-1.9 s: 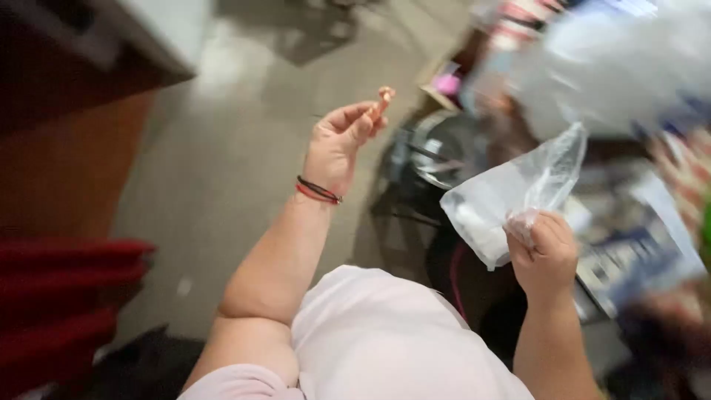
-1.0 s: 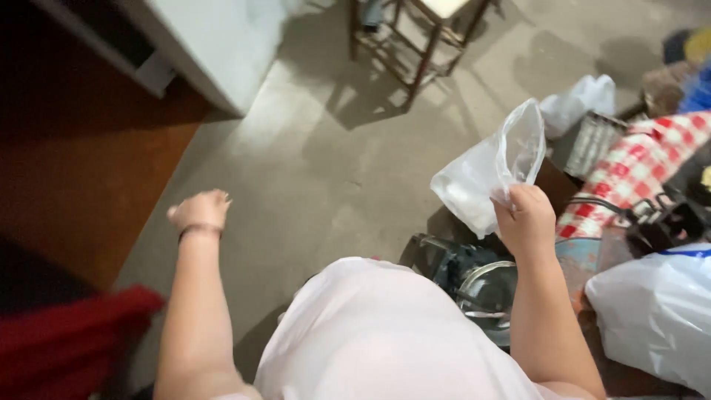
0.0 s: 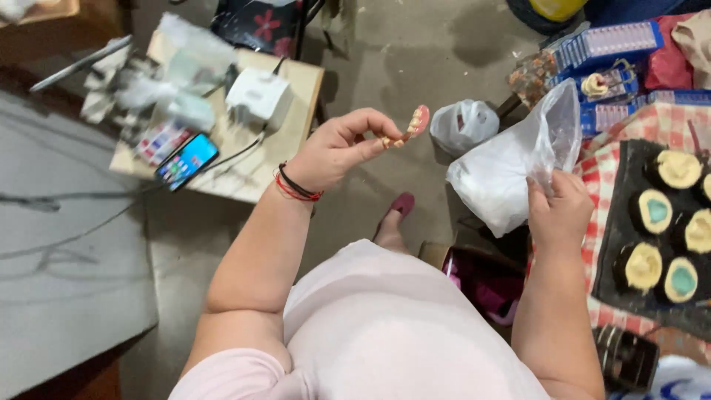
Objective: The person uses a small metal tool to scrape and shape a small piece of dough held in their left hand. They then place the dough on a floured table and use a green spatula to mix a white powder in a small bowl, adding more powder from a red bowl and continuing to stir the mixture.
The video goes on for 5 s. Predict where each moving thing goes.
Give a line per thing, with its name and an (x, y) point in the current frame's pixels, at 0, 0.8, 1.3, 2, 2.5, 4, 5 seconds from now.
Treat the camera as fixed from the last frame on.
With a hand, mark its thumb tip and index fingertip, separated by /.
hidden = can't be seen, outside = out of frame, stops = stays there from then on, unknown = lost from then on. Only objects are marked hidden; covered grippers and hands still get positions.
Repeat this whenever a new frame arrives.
pink partial denture: (411, 129) outside outside outside outside outside outside
clear plastic bag of white powder: (513, 164) outside outside outside outside outside outside
left hand: (385, 141)/(397, 137) outside outside outside outside outside outside
right hand: (533, 180)/(544, 192) outside outside outside outside outside outside

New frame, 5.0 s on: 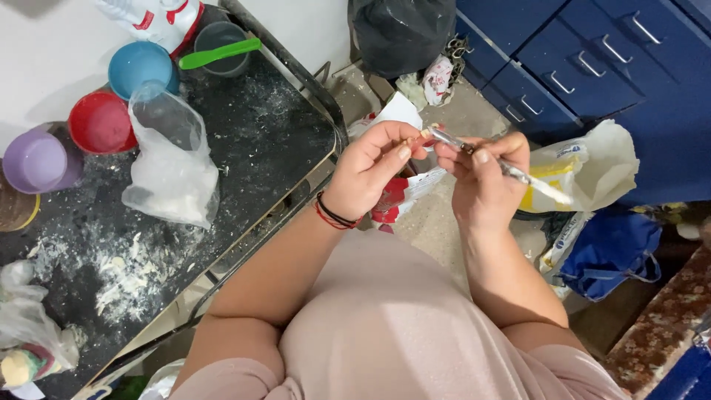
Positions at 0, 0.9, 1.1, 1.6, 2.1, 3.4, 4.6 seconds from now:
pink partial denture: (420, 140) (404, 125) (401, 121) (399, 116) (409, 116) (409, 133) (409, 124)
small metal knife tool: (497, 163) (475, 169) (470, 168) (474, 157) (468, 171) (462, 204) (456, 173)
left hand: (408, 149)/(421, 138) (394, 147)/(399, 133) (390, 142)/(395, 130) (392, 137)/(395, 126) (395, 141)/(402, 127) (396, 149)/(404, 138) (395, 142)/(402, 129)
right hand: (481, 152)/(489, 154) (449, 156)/(468, 155) (442, 152)/(462, 153) (453, 140)/(469, 141) (445, 159)/(464, 157) (435, 179)/(450, 180) (435, 153)/(452, 155)

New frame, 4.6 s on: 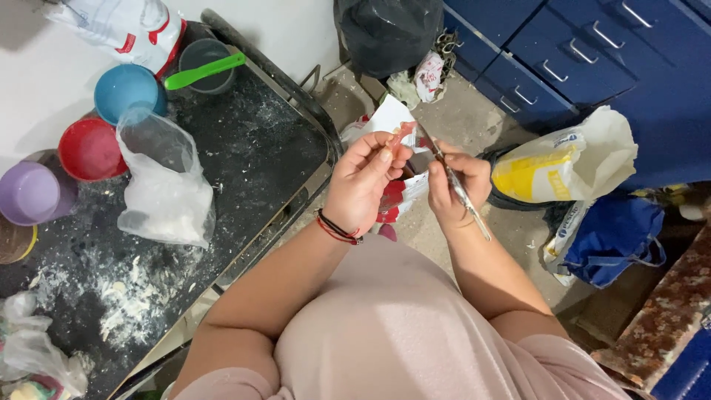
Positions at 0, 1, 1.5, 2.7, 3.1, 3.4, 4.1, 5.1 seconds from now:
pink partial denture: (401, 133) (403, 134) (407, 141) (418, 155) (408, 146) (402, 142) (401, 142) (407, 138)
small metal knife tool: (452, 180) (451, 180) (462, 204) (476, 181) (461, 206) (462, 181) (479, 171) (458, 190)
left hand: (388, 153)/(395, 139) (385, 145)/(394, 127) (394, 153)/(403, 133) (405, 173)/(413, 164) (397, 161)/(404, 153) (394, 160)/(398, 153) (391, 158)/(393, 145) (394, 156)/(401, 147)
right hand: (430, 161)/(447, 161) (427, 167)/(440, 163) (428, 192)/(447, 189) (427, 161)/(456, 144) (432, 183)/(429, 167) (442, 164)/(441, 155) (454, 146)/(447, 144) (437, 174)/(436, 164)

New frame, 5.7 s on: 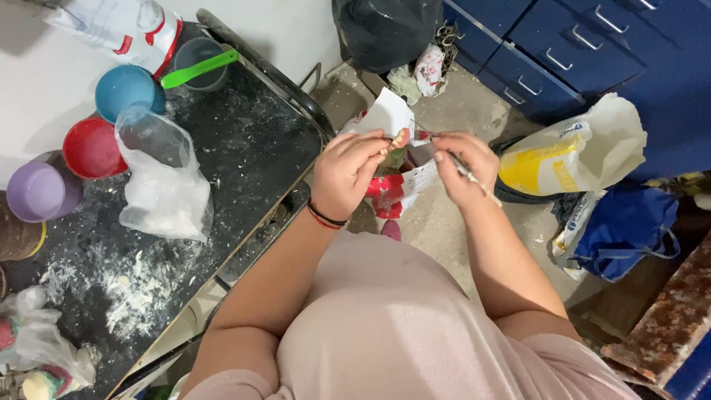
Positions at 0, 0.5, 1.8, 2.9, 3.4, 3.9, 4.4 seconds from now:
pink partial denture: (399, 139) (385, 132) (397, 140) (358, 167) (338, 184) (325, 184) (253, 211)
small metal knife tool: (461, 169) (450, 178) (465, 156) (457, 102) (435, 121) (420, 135) (410, 144)
red and white sack: (398, 164) (398, 164) (398, 164) (398, 164) (392, 153) (391, 148) (368, 166)
left hand: (385, 153)/(390, 144) (380, 148)/(384, 139) (383, 144)/(387, 140) (322, 166)/(344, 171) (321, 190)/(327, 185) (308, 194)/(313, 190) (243, 227)/(244, 220)
right hand: (434, 149)/(432, 143) (428, 170)/(426, 153) (436, 139)/(436, 127) (432, 94)/(436, 89) (415, 169)/(412, 155) (421, 159)/(421, 161) (405, 140)/(409, 142)

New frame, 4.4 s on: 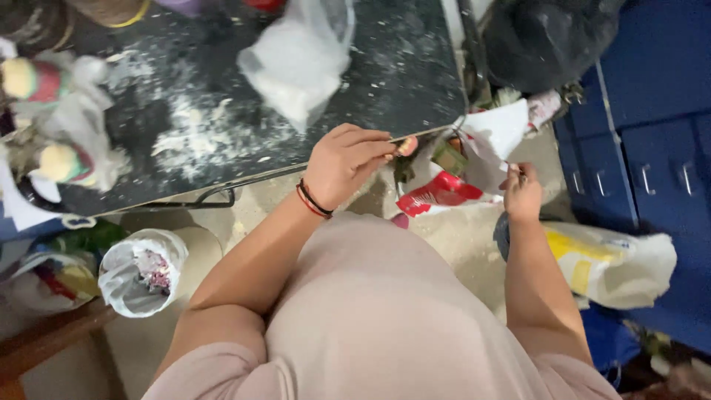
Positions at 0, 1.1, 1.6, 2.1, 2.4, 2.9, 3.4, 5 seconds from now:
pink partial denture: (405, 147) (259, 100) (268, 94) (255, 106) stops
clear plastic bag of white powder: (298, 61) (364, 43) (374, 66) stops
small metal knife tool: (518, 172) (328, 94) (323, 92) (321, 113) stops
red and white sack: (461, 164) (451, 183) stops
left hand: (385, 154)/(394, 149) (261, 117)/(259, 110) (266, 113)/(263, 96) (184, 133)/(182, 119) (177, 253)/(178, 254) outside outside unknown
right hand: (514, 165)/(513, 169) (349, 101)/(320, 55) (331, 117)/(322, 109) (304, 111)/(295, 109) (255, 164)/(262, 171) (257, 337)/(225, 317) outside outside

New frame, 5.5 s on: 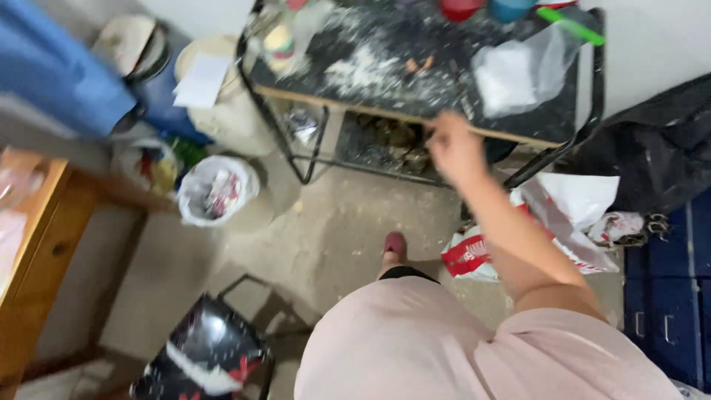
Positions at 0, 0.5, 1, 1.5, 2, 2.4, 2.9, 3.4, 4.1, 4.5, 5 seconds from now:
green spatula: (571, 26) (555, 35) (574, 52) (696, 119) (691, 232) (654, 210) (462, 117) (474, 97) (519, 92) (510, 86) (408, 45)
translucent gray bowl: (573, 27) (564, 36) (570, 40) (667, 92) (675, 194) (621, 183) (449, 93) (445, 72) stops
dark canister of beige powder: outside outside outside outside outside outside outside outside outside outside (381, 45)
right hand: (439, 139)/(434, 123) (577, 46)/(569, 34) (579, 66)/(578, 53) (680, 105)/(666, 120) (694, 222)/(678, 223) (638, 205)/(623, 208) (451, 126)/(453, 118) (461, 107)/(478, 86) (506, 117)/(519, 110) (505, 111)/(528, 101) (411, 50)/(411, 38)

